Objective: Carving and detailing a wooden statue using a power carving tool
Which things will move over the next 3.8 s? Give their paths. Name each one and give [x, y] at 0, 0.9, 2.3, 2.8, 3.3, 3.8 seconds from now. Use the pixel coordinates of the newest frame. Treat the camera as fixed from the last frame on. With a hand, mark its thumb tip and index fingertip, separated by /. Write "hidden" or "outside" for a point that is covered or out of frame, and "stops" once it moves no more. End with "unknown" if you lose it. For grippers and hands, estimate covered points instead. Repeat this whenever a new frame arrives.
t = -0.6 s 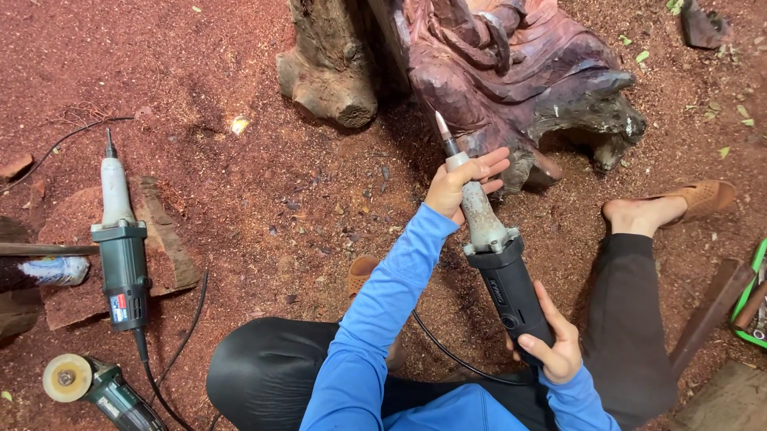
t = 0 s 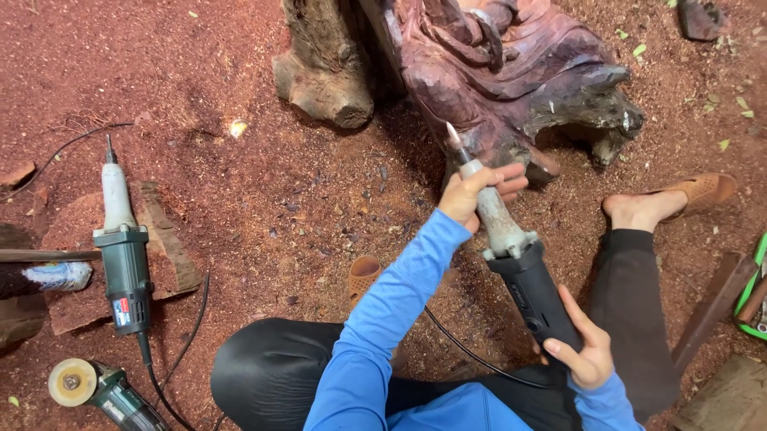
left hand: [503, 177]/[512, 175] [492, 146]/[493, 150] [486, 138]/[492, 117] [483, 205]/[497, 192] [462, 163]/[459, 169] [499, 218]/[507, 213]
right hand: [545, 342]/[563, 289] [570, 302]/[579, 247] [544, 294]/[552, 239] [483, 333]/[492, 282] [467, 302]/[471, 263] [475, 348]/[482, 300]

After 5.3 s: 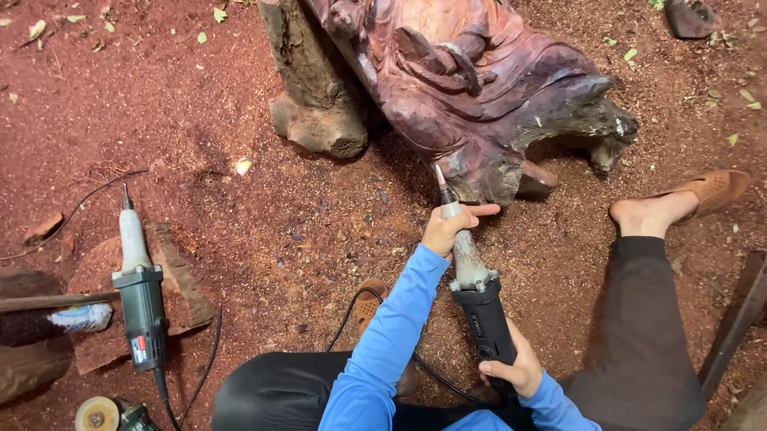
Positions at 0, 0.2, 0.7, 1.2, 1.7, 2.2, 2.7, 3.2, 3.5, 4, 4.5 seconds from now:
left hand: [475, 222]/[491, 211] [474, 221]/[492, 211] [472, 220]/[480, 221] [483, 216]/[494, 208] [484, 216]/[497, 206] [476, 218]/[468, 221] [471, 214]/[453, 218] [476, 209]/[476, 213] [479, 212]/[482, 216] [463, 215]/[476, 218] [462, 214]/[476, 212]
right hand: [481, 364]/[485, 315] [480, 362]/[483, 318] [475, 362]/[482, 318] [476, 367]/[482, 325] [476, 374]/[482, 338] [475, 370]/[485, 330] [478, 362]/[486, 320] [477, 356]/[481, 315] [477, 353]/[482, 306] [471, 349]/[481, 300] [470, 346]/[478, 302]

